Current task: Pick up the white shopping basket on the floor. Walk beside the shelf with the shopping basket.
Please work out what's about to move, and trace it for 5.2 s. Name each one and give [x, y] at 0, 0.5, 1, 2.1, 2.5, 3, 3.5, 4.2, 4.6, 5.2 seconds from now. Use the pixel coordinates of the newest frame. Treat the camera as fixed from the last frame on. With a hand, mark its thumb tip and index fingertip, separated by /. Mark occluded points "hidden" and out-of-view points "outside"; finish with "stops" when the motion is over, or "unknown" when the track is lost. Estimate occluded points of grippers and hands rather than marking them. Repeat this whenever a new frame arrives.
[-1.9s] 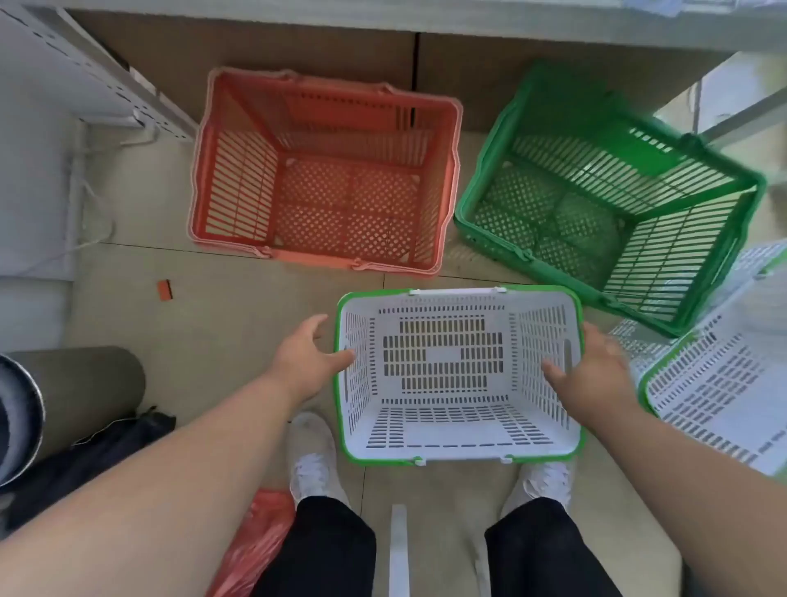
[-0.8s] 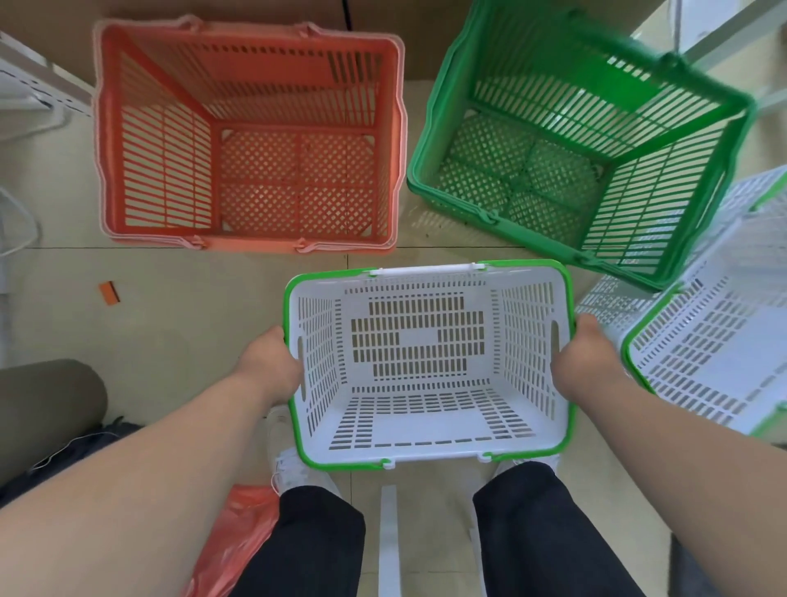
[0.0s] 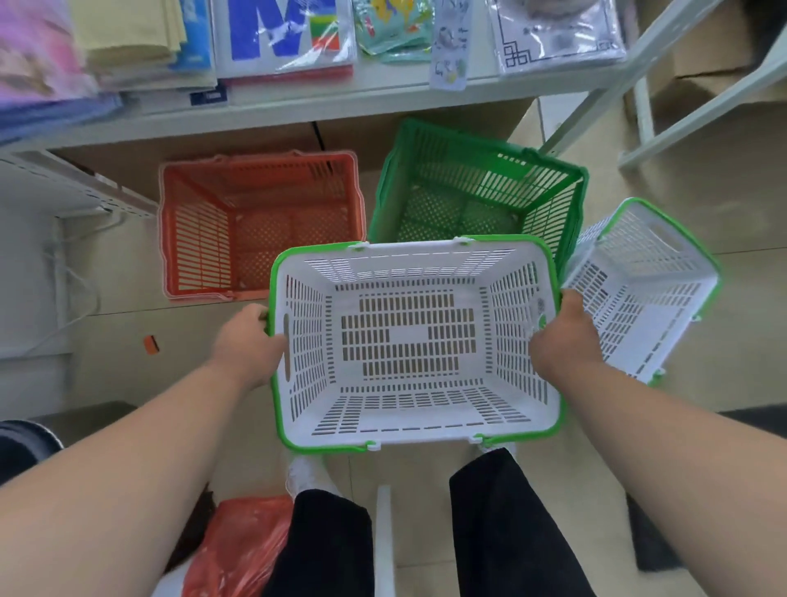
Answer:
white shopping basket with green handles: [416, 342] [488, 284] [568, 237] [748, 230] [757, 233] outside outside [778, 313] [765, 331] [700, 319]
left hand: [281, 336]/[275, 325] [339, 281]/[343, 224] [405, 206]/[422, 124] [619, 171]/[633, 115] [667, 143]/[684, 98] outside outside outside outside [739, 244]/[756, 247]
right hand: [543, 334]/[560, 299] [612, 308]/[677, 252] [677, 286]/[781, 254] outside outside [766, 352]/outside [697, 376]/[730, 430] [662, 386]/[686, 441] [658, 399]/[677, 448] [619, 383]/[639, 430]

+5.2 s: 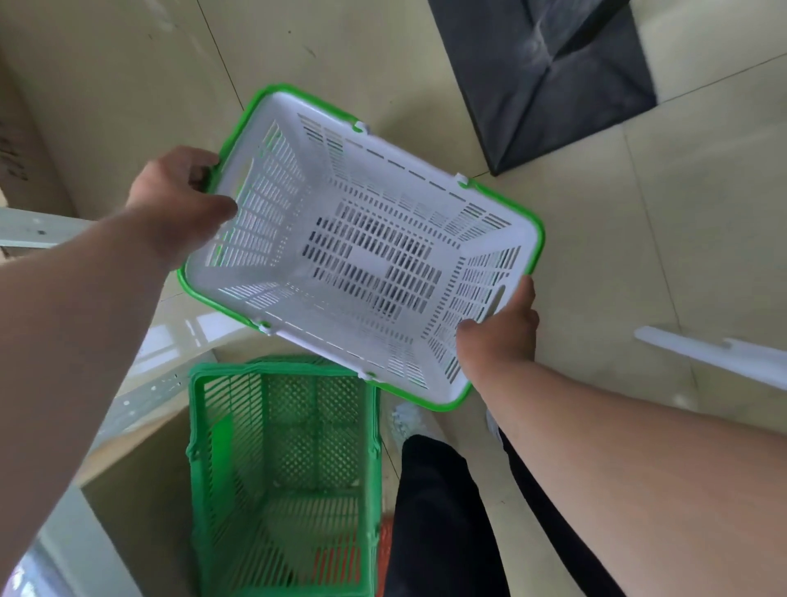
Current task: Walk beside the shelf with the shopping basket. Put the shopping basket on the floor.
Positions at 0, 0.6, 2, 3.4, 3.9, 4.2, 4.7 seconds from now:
white shopping basket with green handles: [363, 250] [367, 260] [368, 252] [250, 242] [224, 386] [214, 505] outside
left hand: [229, 206]/[223, 164] [253, 234]/[241, 193] [252, 250]/[228, 179] [130, 401]/[11, 329] [189, 579]/outside outside outside
right hand: [478, 324]/[532, 276] [455, 321]/[502, 282] [454, 297]/[523, 262] [392, 129]/outside [323, 194]/[312, 13] [269, 285]/[222, 108] [220, 460]/[145, 334]

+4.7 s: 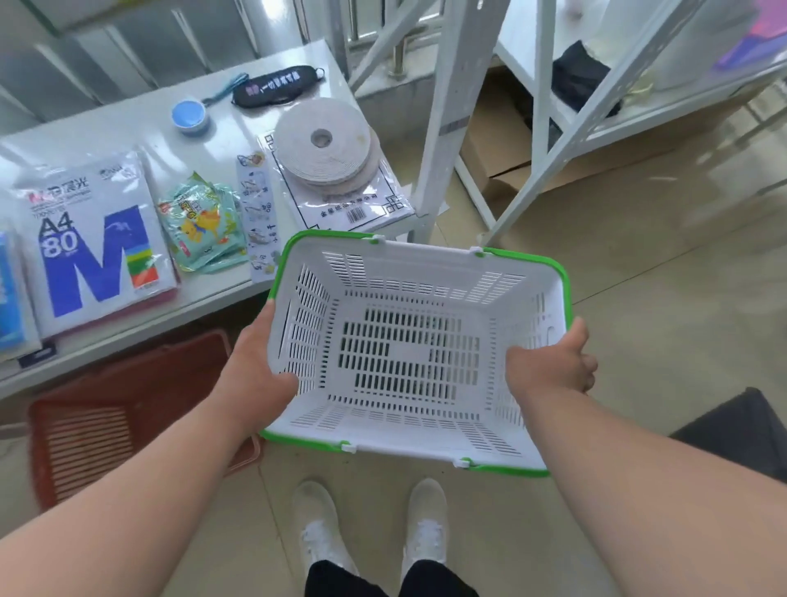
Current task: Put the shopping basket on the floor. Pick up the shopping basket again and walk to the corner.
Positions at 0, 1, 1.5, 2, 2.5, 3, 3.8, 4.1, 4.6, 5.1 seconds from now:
white shopping basket with green handles: [416, 352] [358, 362] [387, 387] [379, 381] [375, 379] [375, 386] [373, 386] [368, 391] [370, 392] [364, 398]
left hand: [293, 382]/[286, 296] [256, 394]/[238, 319] [285, 425]/[283, 366] [283, 417]/[276, 348] [290, 414]/[294, 360] [298, 412]/[300, 372] [296, 398]/[273, 353] [290, 406]/[273, 358] [293, 403]/[273, 363] [280, 420]/[260, 374]
right hand: [523, 352]/[582, 323] [446, 348]/[497, 321] [473, 362]/[520, 336] [471, 370]/[515, 345] [456, 371]/[493, 347] [443, 385]/[482, 363] [441, 395]/[480, 368] [446, 391]/[478, 364] [442, 393]/[466, 374] [448, 390]/[473, 362]

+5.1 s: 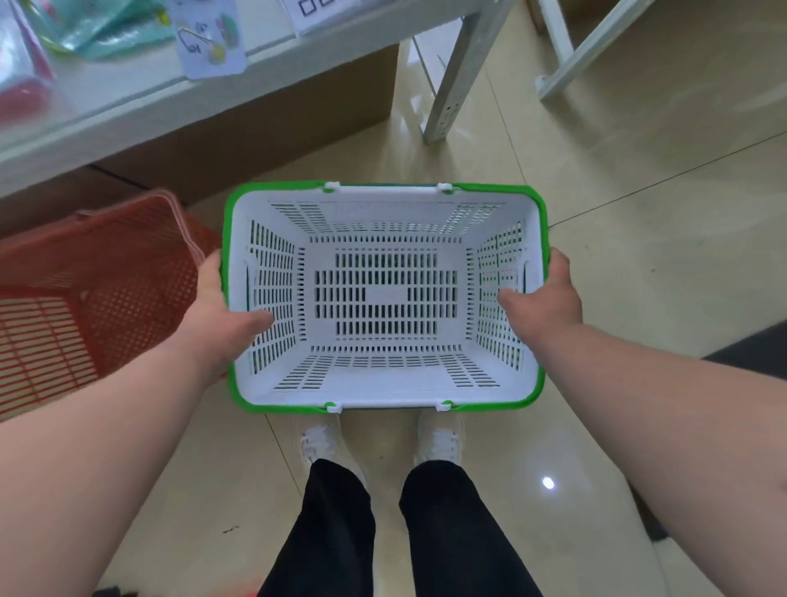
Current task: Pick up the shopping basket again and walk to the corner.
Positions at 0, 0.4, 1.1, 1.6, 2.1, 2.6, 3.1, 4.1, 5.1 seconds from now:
white shopping basket with green handles: [386, 297] [393, 301] [106, 392] outside outside outside outside [38, 394] [62, 386]
left hand: [266, 322]/[231, 255] [224, 343]/[165, 250] outside outside outside outside outside outside outside
right hand: [507, 289]/[545, 251] [557, 274]/[601, 219] [396, 259]/[428, 165] [80, 342]/[109, 240] outside/[21, 254] outside/[29, 235] [73, 315]/[114, 254] [158, 338]/[167, 307] [161, 331]/[190, 305]

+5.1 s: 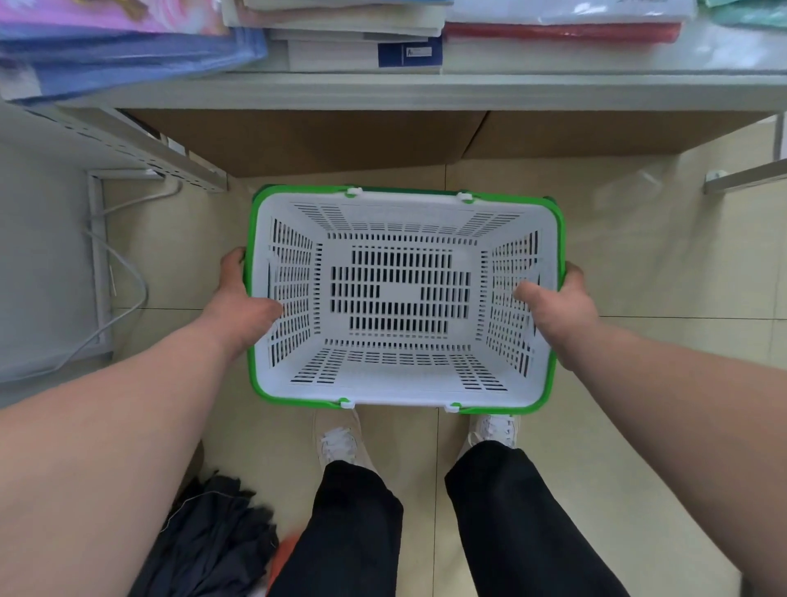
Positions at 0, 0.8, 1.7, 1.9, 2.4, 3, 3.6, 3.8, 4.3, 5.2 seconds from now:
white shopping basket with green handles: [405, 298] [404, 296] [381, 323] [346, 339] [217, 392] [49, 445] [36, 424] [50, 396] [59, 359] [115, 333]
left hand: [279, 309]/[248, 250] [274, 297]/[260, 263] [213, 357]/[200, 312] [146, 387]/[115, 325] outside outside [32, 591]/outside [51, 563]/[17, 553] [85, 506]/[52, 507] [127, 458]/[104, 458]
right hand: [522, 286]/[544, 272] [534, 304]/[534, 285] [551, 313]/[541, 279] [555, 316]/[543, 275] [449, 294]/[426, 256] [156, 251]/[124, 238] [40, 234]/[22, 228] [40, 214]/[43, 207] [30, 191]/[27, 197] [92, 189]/[92, 186]

